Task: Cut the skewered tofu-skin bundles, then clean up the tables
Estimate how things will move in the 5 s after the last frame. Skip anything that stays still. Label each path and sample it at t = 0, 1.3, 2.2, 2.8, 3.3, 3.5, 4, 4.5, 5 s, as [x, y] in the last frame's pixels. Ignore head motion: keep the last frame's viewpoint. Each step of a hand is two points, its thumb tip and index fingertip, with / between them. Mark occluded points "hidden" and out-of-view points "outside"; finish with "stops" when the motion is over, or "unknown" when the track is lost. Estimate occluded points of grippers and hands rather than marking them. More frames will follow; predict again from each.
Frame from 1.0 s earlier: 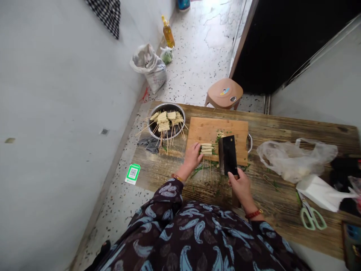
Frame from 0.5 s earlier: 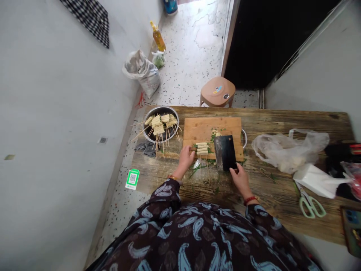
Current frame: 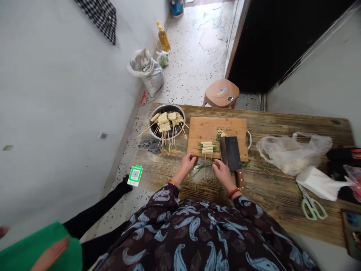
cleaver with wooden handle: [232, 156] [232, 156] [232, 156] [232, 156] [232, 156] [232, 156] [230, 155] [231, 152] [221, 147]
left hand: [195, 158]/[195, 157] [205, 146]/[206, 145] [206, 150]/[202, 148] [196, 149]/[195, 144] [210, 158]/[208, 144] [210, 157]/[208, 143] [207, 149]/[208, 138] stops
right hand: [214, 164]/[214, 161] [207, 158]/[206, 157] [211, 149]/[212, 152] [206, 147]/[207, 149] [221, 152]/[222, 149] [237, 166]/[241, 161] [235, 175]/[239, 170] [230, 173]/[233, 169] [222, 166]/[225, 160]

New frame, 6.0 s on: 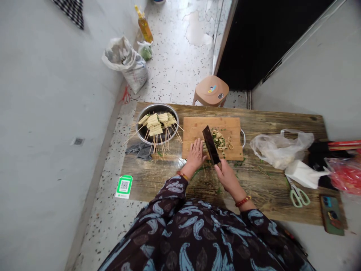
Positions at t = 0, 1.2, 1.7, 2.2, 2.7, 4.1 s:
cleaver with wooden handle: [212, 147] [244, 154] [239, 157] [249, 156] [235, 153] [215, 150]
left hand: [206, 156]/[203, 142] [198, 165]/[201, 155] [212, 161]/[213, 159] [208, 148]/[206, 151] [198, 141]/[200, 142] [206, 156]/[204, 144]
right hand: [216, 166]/[215, 162] [240, 174]/[240, 176] [239, 179]/[238, 179] [246, 177]/[246, 180] [236, 175]/[235, 174] [220, 171]/[220, 168]

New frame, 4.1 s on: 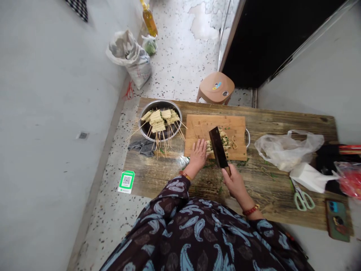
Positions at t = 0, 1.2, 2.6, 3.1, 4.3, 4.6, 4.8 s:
cleaver with wooden handle: [218, 149] [215, 148] [245, 148] [234, 160] [226, 166] stops
green herb sprigs: hidden hidden hidden hidden [200, 172] [202, 170] [208, 167]
left hand: [208, 154]/[207, 142] [208, 153]/[207, 141] [200, 158]/[199, 159] [212, 158]/[213, 159] [195, 159]/[195, 161] [200, 160]/[199, 161] [203, 159]/[202, 161]
right hand: [223, 170]/[223, 167] [219, 166]/[219, 165] [246, 170]/[243, 170] [246, 181]/[242, 184] [238, 185]/[237, 179] stops

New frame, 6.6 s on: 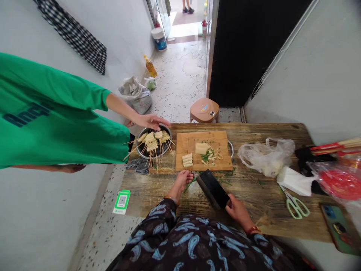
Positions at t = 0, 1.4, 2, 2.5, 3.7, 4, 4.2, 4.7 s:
pale green scissors: [294, 205] hidden hidden hidden hidden [259, 211] [212, 148] [182, 124]
folded piece of tofu skin: [201, 148] [263, 140] [265, 157] hidden [267, 162] stops
green herb sprigs: [192, 182] [193, 176] [193, 177] [189, 180] [191, 176] [185, 180] stops
left hand: [190, 171]/[191, 173] [193, 179]/[192, 181] [195, 179]/[192, 182] [192, 181]/[191, 185] [196, 180]/[194, 183] [188, 182]/[188, 186] [186, 184]/[186, 188] [182, 178]/[183, 182]
right hand: [228, 206]/[226, 199] [268, 143]/[266, 141] [274, 159]/[270, 157] [244, 155]/[242, 153] unknown

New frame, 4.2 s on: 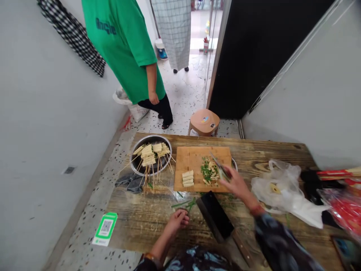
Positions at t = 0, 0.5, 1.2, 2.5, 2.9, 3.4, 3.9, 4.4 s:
cleaver with wooden handle: [217, 218] [217, 218] [217, 214] [217, 214] [217, 214] [216, 215] [216, 216] [240, 202]
pale green scissors: [222, 171] [187, 140] [194, 144] [194, 144] [194, 144] hidden hidden hidden
green herb sprigs: [186, 204] [189, 204] [213, 173] [218, 168] hidden hidden hidden hidden
left hand: [188, 211]/[186, 215] [184, 204]/[183, 207] [214, 177]/[213, 176] [215, 171]/[215, 173] [213, 181]/[215, 182] [218, 171]/[220, 172] [211, 180]/[212, 173] [214, 173]/[216, 163]
right hand: [221, 181]/[222, 169] [199, 146]/[193, 142] [240, 240]/[239, 228] [243, 239]/[242, 229] [242, 239]/[242, 229] [243, 239]/[242, 229] [241, 239]/[240, 230] [257, 232]/[257, 224]

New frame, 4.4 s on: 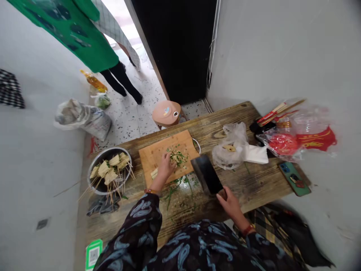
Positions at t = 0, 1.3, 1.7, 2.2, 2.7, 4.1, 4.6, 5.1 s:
cleaver with wooden handle: [208, 176] [182, 164] [236, 163] [259, 161] [245, 156] [181, 175] [182, 168] [183, 169]
skewered tofu-skin bundle: [155, 173] [155, 173] [155, 173] [155, 173] [155, 173] [164, 173] stops
pile of tofu-skin and herb trimmings: [178, 157] [174, 158] [224, 149] [237, 146] [231, 152] stops
left hand: [175, 163]/[174, 153] [176, 162]/[173, 152] [228, 156]/[227, 141] [229, 144]/[230, 140] [184, 155]/[182, 152] [164, 180]/[161, 164] [159, 174]/[156, 164] [157, 175]/[154, 165]
right hand: [218, 195]/[219, 188] [189, 179]/[190, 176] [237, 186]/[238, 183] [261, 175]/[259, 176] [250, 185]/[253, 176] [187, 196]/[191, 191] [188, 185]/[192, 183] [193, 183]/[196, 175]

